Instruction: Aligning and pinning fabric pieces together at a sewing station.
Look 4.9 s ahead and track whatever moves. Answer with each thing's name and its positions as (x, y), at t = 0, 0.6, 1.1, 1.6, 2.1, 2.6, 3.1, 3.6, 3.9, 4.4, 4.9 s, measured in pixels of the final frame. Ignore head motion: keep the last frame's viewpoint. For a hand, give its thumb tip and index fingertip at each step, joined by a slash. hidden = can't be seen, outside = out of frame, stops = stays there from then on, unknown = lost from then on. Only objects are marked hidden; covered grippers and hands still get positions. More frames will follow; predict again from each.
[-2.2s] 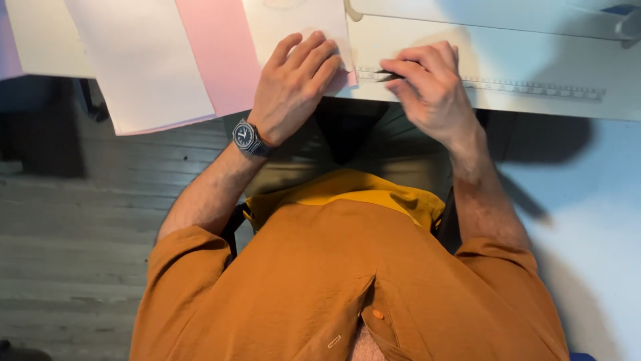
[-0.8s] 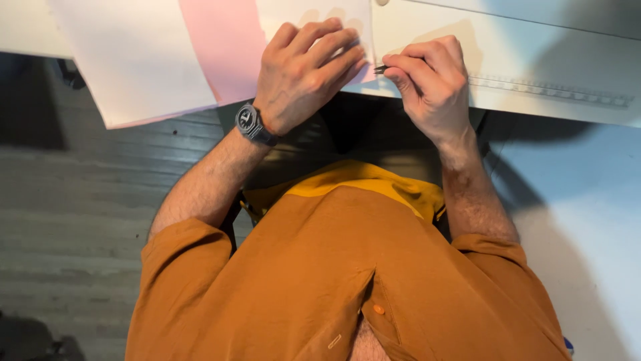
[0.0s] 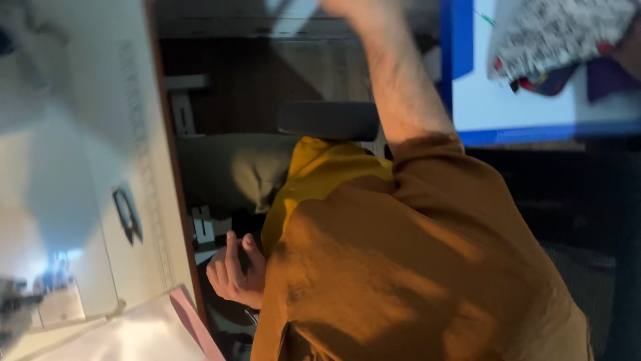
green-handled seam ripper: (487, 19) outside (124, 241) (90, 286) (92, 277) (92, 271) (91, 271) (90, 271) (83, 277) (87, 291) (88, 291)
pink and white fabric piece with logo: (150, 335) (150, 335) (150, 335) outside outside outside outside outside outside outside outside
left hand: (240, 233)/(229, 233) (241, 212)/(236, 211) (120, 314)/(101, 326) (92, 333)/(83, 337) (96, 323)/(69, 333) (89, 325)/(60, 329) (89, 321)/(61, 326) (90, 319)/(59, 324) (92, 322)/(63, 323) (100, 319)/(70, 320) (96, 314)/(88, 318)

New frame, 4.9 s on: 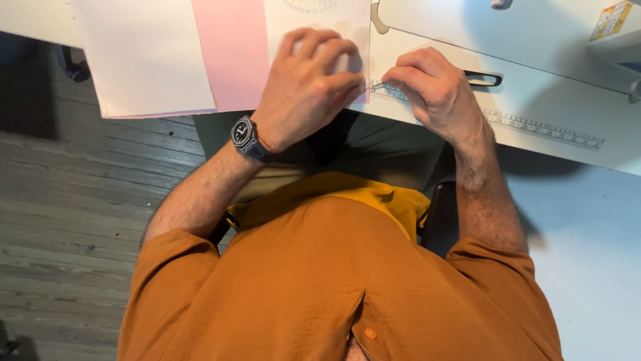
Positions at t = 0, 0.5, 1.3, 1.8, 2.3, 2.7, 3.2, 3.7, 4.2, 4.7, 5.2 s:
green-handled seam ripper: (384, 83) (385, 79) (382, 83) (441, 83) (510, 66) (515, 11) (474, 26) (333, 43) (117, 262) outside outside
pink and white fabric piece with logo: (230, 48) (233, 53) (233, 51) (229, 8) (181, 217) outside outside outside outside outside outside
left hand: (359, 89)/(355, 79) (359, 81)/(354, 77) (362, 83)/(359, 80) (325, 103)/(331, 86) (59, 348)/outside outside outside outside outside outside outside
right hand: (395, 84)/(389, 79) (395, 82)/(390, 75) (394, 82)/(388, 75) (443, 79)/(435, 74) (516, 73)/(512, 63) (503, 15)/(495, 22) (478, 23)/(465, 30) (339, 55)/(333, 40) (134, 255)/(147, 253) outside outside

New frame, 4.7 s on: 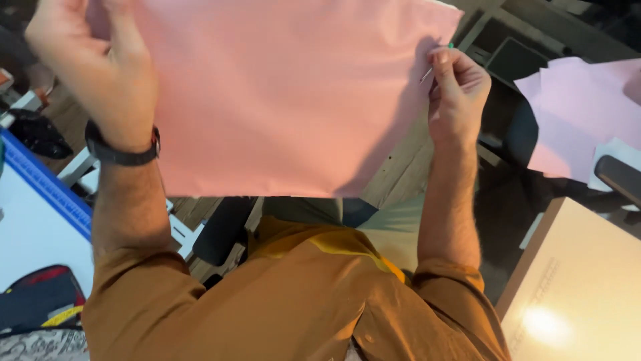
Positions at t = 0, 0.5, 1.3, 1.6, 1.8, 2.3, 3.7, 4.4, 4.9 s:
green-handled seam ripper: (435, 64) (434, 58) (446, 41) (481, 70) (507, 103) hidden outside outside outside
pink and white fabric piece with logo: (290, 90) (288, 81) (294, 86) (322, 90) (341, 102) (458, 187) (538, 265) (546, 273) (542, 260)
left hand: outside outside/(130, 11) outside (152, 7)/outside (185, 4)/(193, 1) (435, 66)/(429, 55) outside outside outside
right hand: (439, 57)/(430, 65) (447, 40)/(435, 52) (461, 23)/(451, 33) (495, 55)/(480, 65) (524, 93)/(510, 101) (586, 274)/(579, 270) outside outside outside

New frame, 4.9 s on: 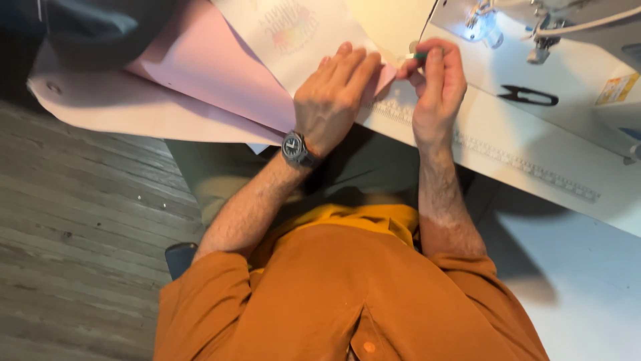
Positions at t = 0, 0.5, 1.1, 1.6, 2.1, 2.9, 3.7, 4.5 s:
green-handled seam ripper: (420, 56) (408, 59) (402, 53) (403, 52) (404, 55) (400, 50) (433, 84) hidden
pink and white fabric piece with logo: (225, 65) (229, 51) (228, 52) (228, 56) (232, 61) (229, 64) (257, 78) (333, 115)
left hand: (375, 71)/(373, 52) (367, 69)/(369, 48) (367, 65)/(366, 48) (368, 65)/(365, 51) (367, 65)/(366, 52) (370, 66)/(365, 52) (390, 49)/(383, 49) (300, 39)/(296, 35)
right hand: (432, 55)/(416, 48) (419, 56)/(409, 52) (414, 48)/(400, 48) (415, 43)/(404, 46) (418, 48)/(405, 47) (415, 39)/(403, 45) (438, 93)/(434, 84) (350, 0)/(356, 29)

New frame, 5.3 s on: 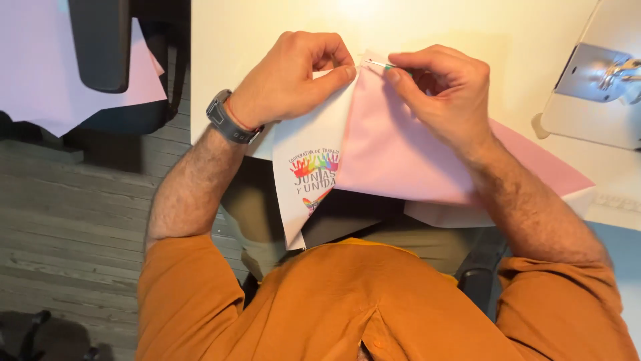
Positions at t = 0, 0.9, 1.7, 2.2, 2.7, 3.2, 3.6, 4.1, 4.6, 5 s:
green-handled seam ripper: (389, 68) (385, 81) (371, 74) (384, 90) (381, 89) (382, 93) (368, 79) (376, 77) (386, 95) (407, 48)
pink and white fabric piece with logo: (411, 155) (409, 150) (403, 153) (403, 155) (403, 156) (403, 157) (400, 164) (401, 162) (403, 160) (409, 148)
right hand: (390, 77)/(391, 60) (378, 83)/(389, 82) (367, 75)/(377, 79) (374, 86)/(390, 93) (372, 84)/(389, 95) (373, 86)/(389, 100) (364, 86)/(378, 105) (370, 75)/(384, 90) (377, 88)/(394, 97) (393, 58)/(393, 44)

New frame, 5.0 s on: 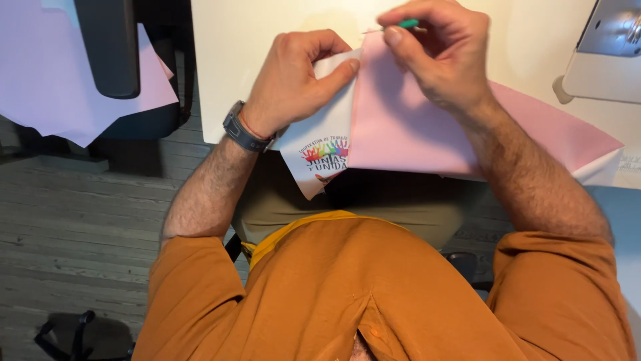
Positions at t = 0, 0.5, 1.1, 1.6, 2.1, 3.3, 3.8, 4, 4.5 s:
green-handled seam ripper: (401, 25) (377, 25) (380, 24) (376, 27) (364, 26) (371, 16) stops
pink and white fabric piece with logo: (413, 130) (409, 130) (402, 128) (402, 129) (403, 127) (400, 128) stops
right hand: (387, 39)/(385, 23) (387, 27)/(387, 13) (385, 31)/(388, 20) (380, 29)/(383, 18) (373, 26)/(374, 26) (367, 23)/(370, 17) (363, 27)/(371, 21) stops

